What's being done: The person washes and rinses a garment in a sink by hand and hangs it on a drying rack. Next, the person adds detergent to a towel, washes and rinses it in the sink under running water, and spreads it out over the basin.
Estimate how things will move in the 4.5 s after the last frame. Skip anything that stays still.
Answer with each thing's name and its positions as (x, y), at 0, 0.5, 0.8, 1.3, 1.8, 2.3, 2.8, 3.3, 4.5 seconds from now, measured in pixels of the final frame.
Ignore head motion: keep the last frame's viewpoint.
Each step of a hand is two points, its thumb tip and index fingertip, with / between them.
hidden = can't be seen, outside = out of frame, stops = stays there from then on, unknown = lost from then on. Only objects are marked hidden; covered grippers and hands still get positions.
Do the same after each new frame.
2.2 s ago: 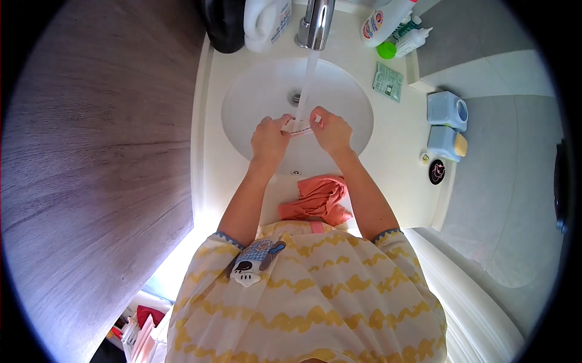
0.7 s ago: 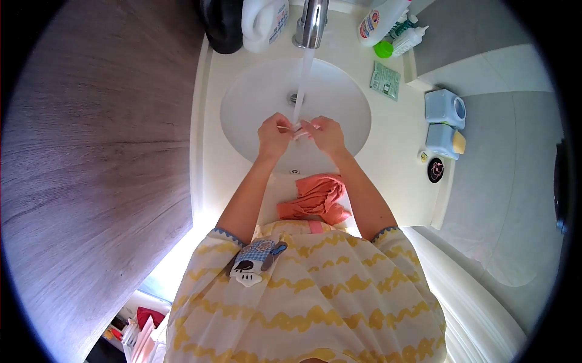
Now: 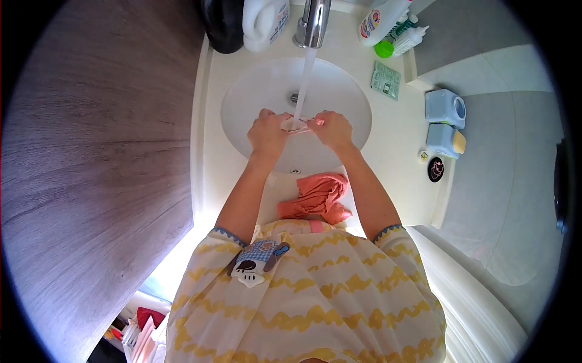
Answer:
small pale pink garment: (297, 126) (307, 128) (332, 133) (276, 120) hidden hidden hidden (315, 126) (305, 146)
left hand: (281, 129)/(289, 118) (286, 119)/(303, 126) (281, 113)/(292, 114) (281, 118)/(284, 115) (302, 118)/(291, 107) (290, 111)/(276, 105) (279, 108)/(283, 111) (281, 112)/(290, 123) (294, 141)/(291, 137)
right hand: (312, 124)/(316, 125) (313, 118)/(309, 124) (345, 128)/(336, 127) (306, 127)/(286, 136) (304, 122)/(295, 116) (302, 111)/(287, 111) (300, 119)/(286, 118) (314, 114)/(313, 109) (308, 137)/(296, 128)

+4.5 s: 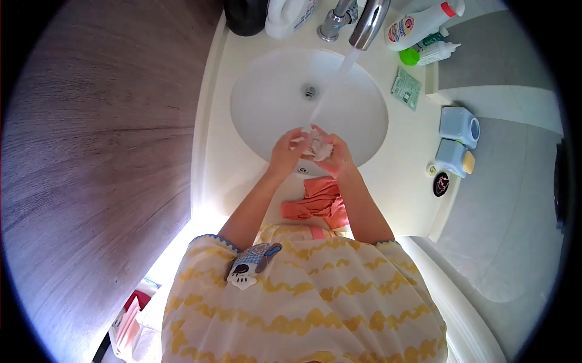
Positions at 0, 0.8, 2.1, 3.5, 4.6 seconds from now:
small pale pink garment: (317, 146) (297, 135) (313, 135) hidden (346, 118)
left hand: (307, 140)/(303, 135) (301, 137)/(294, 141) (310, 159)/(309, 158) (321, 122)/(303, 107) (288, 123)/(290, 122)
right hand: (323, 137)/(310, 126) (308, 119)/(292, 121) (331, 126)/(316, 111) (322, 114)/(305, 113) (341, 108)/(336, 110)

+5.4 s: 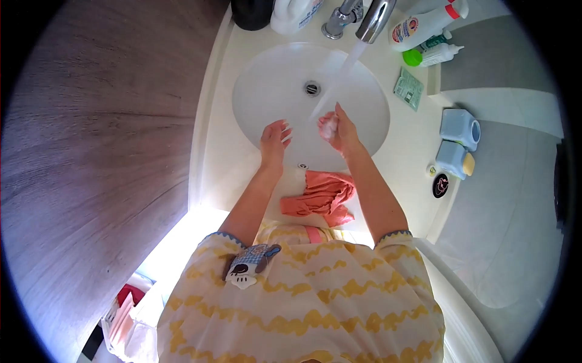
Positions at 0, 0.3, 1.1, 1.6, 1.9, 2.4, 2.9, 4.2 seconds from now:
small pale pink garment: (329, 128) (301, 118) (312, 145) (296, 118) (300, 130) (306, 126) (325, 116) (326, 113)
left hand: (278, 126)/(282, 121) (307, 124)/(297, 112) (309, 131)/(306, 135) (284, 103)/(291, 110) (284, 133)/(284, 134) (288, 126)/(286, 120) (302, 109)/(303, 109) (321, 112)/(321, 113)
right hand: (339, 105)/(328, 117) (308, 109)/(300, 104) (319, 132)/(310, 133) (318, 127)/(300, 131) (325, 107)/(309, 97) (334, 117)/(323, 104) (349, 117)/(340, 105) (328, 104)/(314, 101)

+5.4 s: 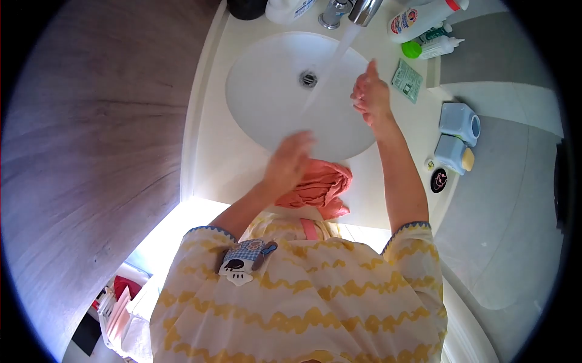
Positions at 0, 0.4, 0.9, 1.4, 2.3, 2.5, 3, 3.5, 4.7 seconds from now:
small pale pink garment: (360, 98) (347, 137) (344, 140) (363, 130) hidden hidden hidden (308, 108) (310, 137)
coral orange towel: (318, 187) (297, 186) (228, 131) (274, 179) (390, 202) (411, 180) (409, 117) (321, 178) (326, 190)
left hand: (308, 155)/(314, 143) (294, 202)/(305, 181) (227, 137)/(218, 119) (268, 186)/(277, 177) (385, 205)/(400, 200) (399, 188)/(417, 186) (393, 124)/(407, 113) (331, 206)/(340, 199) (277, 113)/(279, 124)
right hand: (374, 60)/(363, 89) (346, 111)/(344, 131) (343, 117)/(343, 135) (361, 105)/(355, 120) (315, 119)/(321, 122) (321, 118)/(325, 119) (333, 103)/(336, 104) (318, 87)/(308, 96) (333, 129)/(325, 125)

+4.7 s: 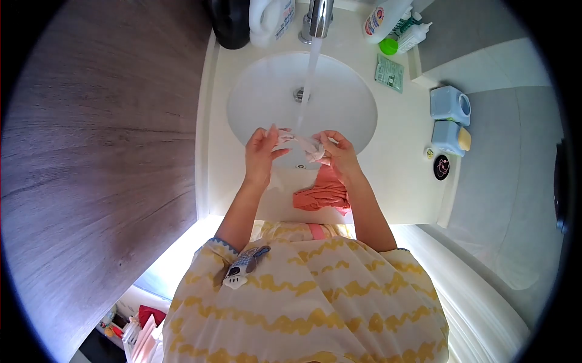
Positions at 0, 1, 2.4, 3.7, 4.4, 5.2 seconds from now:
small pale pink garment: (305, 144) (251, 142) (306, 149) (300, 128) (302, 119) (301, 117)
left hand: (271, 127)/(275, 136) (220, 126)/(229, 134) (305, 154)/(305, 143) (285, 136)/(283, 126) (286, 124)/(286, 117) (285, 119)/(284, 114)
right hand: (324, 134)/(318, 132) (351, 126)/(345, 124) (318, 150)/(314, 145) (314, 132)/(315, 120) (317, 123)/(317, 112) (314, 121)/(318, 110)

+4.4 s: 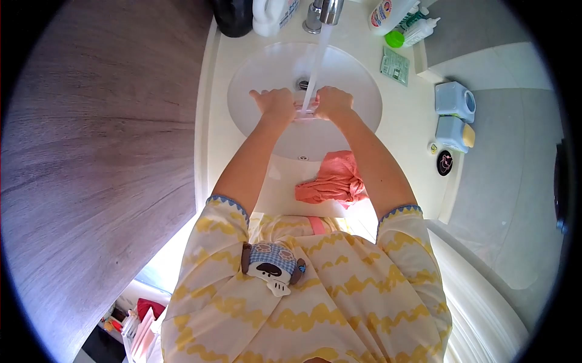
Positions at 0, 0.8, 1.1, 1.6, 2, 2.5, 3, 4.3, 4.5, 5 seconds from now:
small pale pink garment: (306, 110) (305, 107) (304, 118) (304, 118) (320, 129) (319, 123) (314, 109) (309, 117) (319, 103) (332, 103)
left hand: (289, 114)/(289, 107) (288, 110)/(287, 104) (286, 119)/(285, 117) (288, 120)/(287, 115) (322, 126)/(318, 122) (291, 113)/(305, 115) (300, 110)/(295, 102) (299, 105)/(291, 93) (322, 108)/(316, 98) (317, 97)/(323, 99)
right hand: (321, 114)/(320, 103) (318, 112)/(322, 101) (317, 123)/(321, 114) (315, 122)/(317, 115) (308, 139)/(321, 103) (346, 105)/(329, 99) (330, 102)/(317, 96) (303, 108)/(292, 101) (325, 100)/(317, 95) (324, 98)/(316, 93)

